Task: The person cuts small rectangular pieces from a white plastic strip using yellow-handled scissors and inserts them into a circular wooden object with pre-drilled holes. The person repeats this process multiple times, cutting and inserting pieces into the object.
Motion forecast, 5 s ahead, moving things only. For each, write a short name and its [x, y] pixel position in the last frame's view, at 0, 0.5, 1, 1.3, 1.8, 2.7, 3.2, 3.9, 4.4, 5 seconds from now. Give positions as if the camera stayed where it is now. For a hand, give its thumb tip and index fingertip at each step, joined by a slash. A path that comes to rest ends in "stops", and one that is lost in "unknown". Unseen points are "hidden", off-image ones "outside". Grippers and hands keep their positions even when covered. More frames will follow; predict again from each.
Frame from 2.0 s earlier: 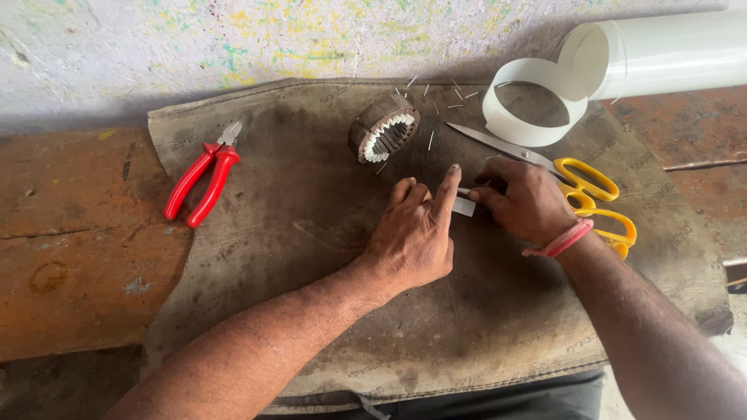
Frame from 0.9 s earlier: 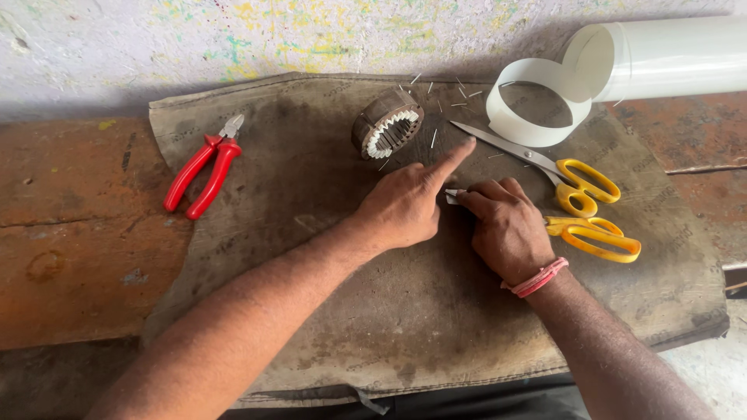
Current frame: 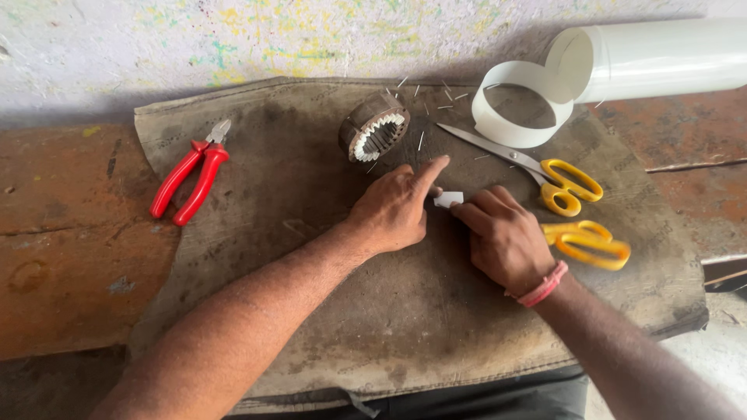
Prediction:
small white plastic piece: [448, 199] [445, 198] [449, 198] [453, 195] [461, 198] [359, 84] [390, 129] [395, 136] [393, 137] [428, 86]
yellow-handled scissors: [544, 231] [542, 226] [544, 234] [544, 222] [544, 219] [556, 219] stops
left hand: [417, 210]/[442, 154] [419, 208]/[441, 153] [421, 205]/[443, 157] [438, 199]/[447, 171] [449, 202]/[447, 197] [351, 89]/[361, 81] [370, 111]/[383, 100] [386, 121]/[391, 113] [377, 122]/[385, 115] [424, 89]/[441, 62]
right hand: [481, 228]/[457, 206] [473, 218]/[446, 196] [471, 228]/[449, 208] [472, 230]/[456, 216] [470, 227]/[469, 220] [482, 207]/[475, 196] [477, 206]/[474, 195] [475, 207]/[474, 196] [480, 205]/[479, 192] [570, 193]/[561, 162]

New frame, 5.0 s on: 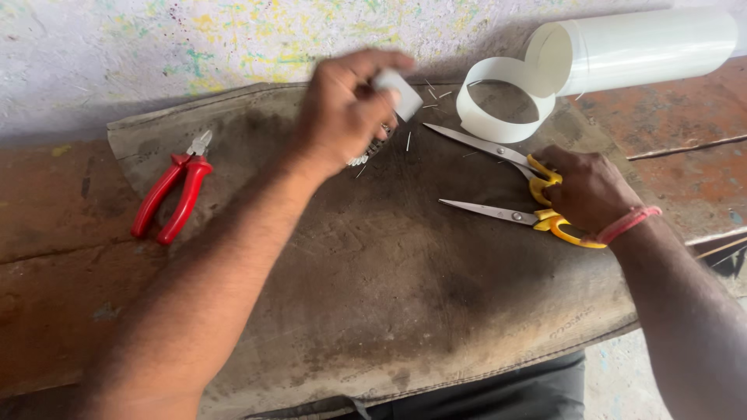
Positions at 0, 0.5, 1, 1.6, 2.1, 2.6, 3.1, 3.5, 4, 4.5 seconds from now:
small white plastic piece: [399, 93] [380, 78] [390, 17] [386, 17] [384, 20] [384, 20] [387, 18] [339, 102] [369, 141] [372, 141]
large yellow-handled scissors: [515, 157] [472, 132] [435, 137] [431, 137] [431, 138] [431, 138] [435, 139] [458, 130] [447, 134] [448, 135]
left hand: [396, 96]/[411, 69] [382, 78]/[376, 69] [392, 17]/[389, 6] [394, 17]/[388, 5] [393, 19]/[387, 11] [394, 20]/[388, 11] [396, 17]/[395, 9] [327, 98]/[336, 74] [345, 120]/[361, 115] [359, 131]/[364, 127]
right hand: [549, 188]/[537, 158] [482, 180]/[477, 122] [450, 201]/[431, 148] [437, 211]/[429, 147] [437, 210]/[428, 151] [438, 208]/[429, 153] [443, 206]/[436, 157] [450, 178]/[460, 138] [445, 183]/[455, 142] [446, 186]/[456, 143]

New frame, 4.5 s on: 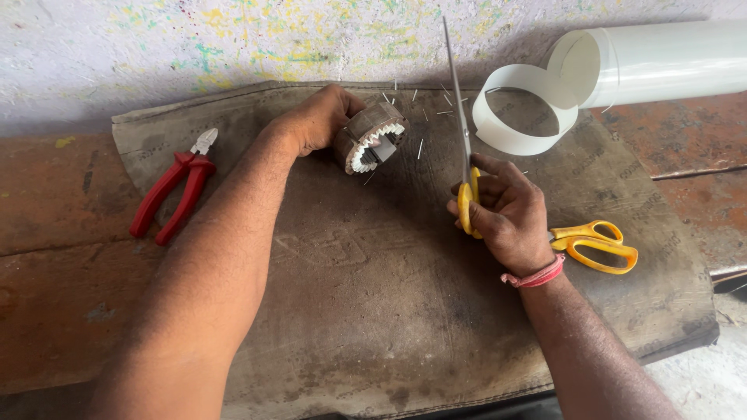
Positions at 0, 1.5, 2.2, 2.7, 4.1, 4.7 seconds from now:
small white plastic piece: [384, 148] [433, 231] [436, 227] [434, 236] stops
large yellow-handled scissors: [466, 149] [494, 164] stops
left hand: [371, 137]/[376, 133] [453, 211]/[450, 185] [438, 212]/[443, 205] [427, 220]/[435, 165] [421, 222]/[428, 196] [420, 220]/[428, 201]
right hand: [459, 203]/[473, 158] [474, 227]/[486, 206] [456, 221]/[459, 204] [437, 229]/[431, 208] [442, 232]/[432, 222] [440, 236]/[437, 229]

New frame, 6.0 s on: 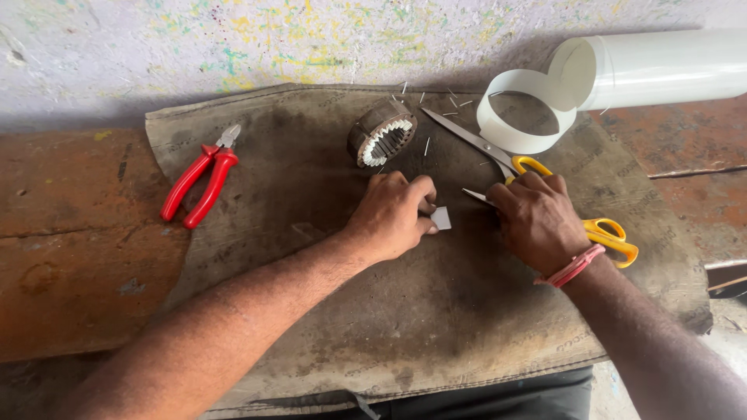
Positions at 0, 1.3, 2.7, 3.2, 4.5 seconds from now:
small white plastic piece: [440, 218] [451, 214] [442, 199] [444, 203] [434, 151]
yellow-handled scissors: [554, 224] [546, 233] [536, 229] [536, 232] [529, 213]
left hand: [438, 226]/[432, 199] [441, 227]/[441, 168] [422, 211]/[455, 159] [421, 213]/[444, 164] [435, 164]/[433, 149]
right hand: [502, 213]/[497, 199] [456, 206]/[464, 199] [464, 224]/[448, 207] [463, 232]/[445, 217] [448, 153]/[445, 140]

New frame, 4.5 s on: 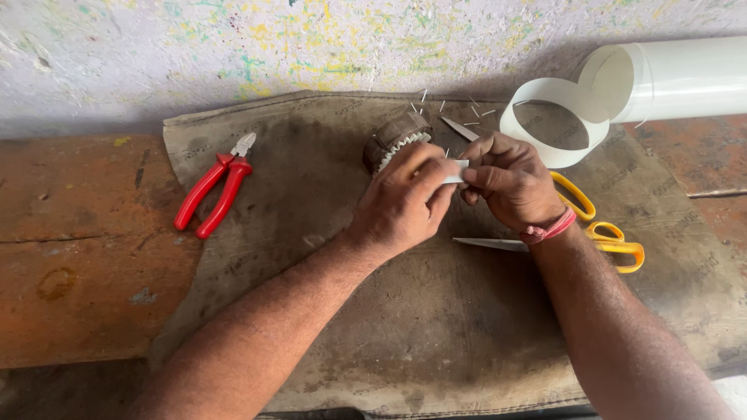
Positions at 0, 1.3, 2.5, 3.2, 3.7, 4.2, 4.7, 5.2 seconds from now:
small white plastic piece: [455, 171] [439, 183] [430, 175] [422, 155] [416, 159] [419, 159] stops
brown slotted ring (stator) with white inserts: [397, 142] [397, 142] [399, 144] [404, 142] [407, 142] [410, 142] stops
left hand: [456, 185]/[454, 171] [424, 180]/[424, 180] [412, 99]/[404, 104] [398, 99]/[397, 113] [416, 108]/[414, 113] [420, 109]/[417, 113] [424, 108]/[418, 115] [426, 110]/[422, 119]
right hand: [470, 172]/[467, 159] [439, 199]/[437, 170] [429, 186]/[434, 168] [423, 161]/[428, 156] [423, 164]/[422, 157] [422, 170]/[423, 163] [427, 165]/[425, 160] [424, 168]/[433, 159]

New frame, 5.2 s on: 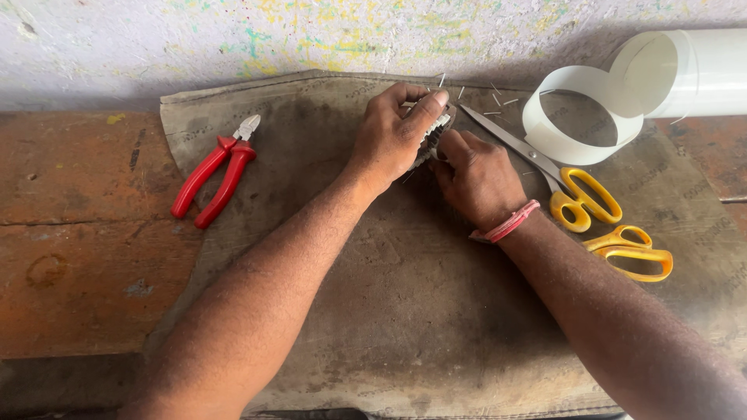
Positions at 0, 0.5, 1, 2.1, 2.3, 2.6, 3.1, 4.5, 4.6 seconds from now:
left hand: [440, 98]/[434, 108] [440, 98]/[430, 99] [442, 98]/[431, 101] [444, 100]/[433, 103] [444, 99]/[434, 104] [444, 101]/[434, 105] [427, 96]/[405, 84] [426, 109]/[426, 106] [427, 107]/[429, 97]
right hand: [434, 162]/[445, 153] [433, 169]/[446, 145] [441, 159]/[449, 158] [436, 150]/[453, 140] [435, 152]/[452, 139] [433, 152]/[458, 124] [437, 161]/[446, 93] [436, 159]/[451, 98] [437, 159]/[451, 99]

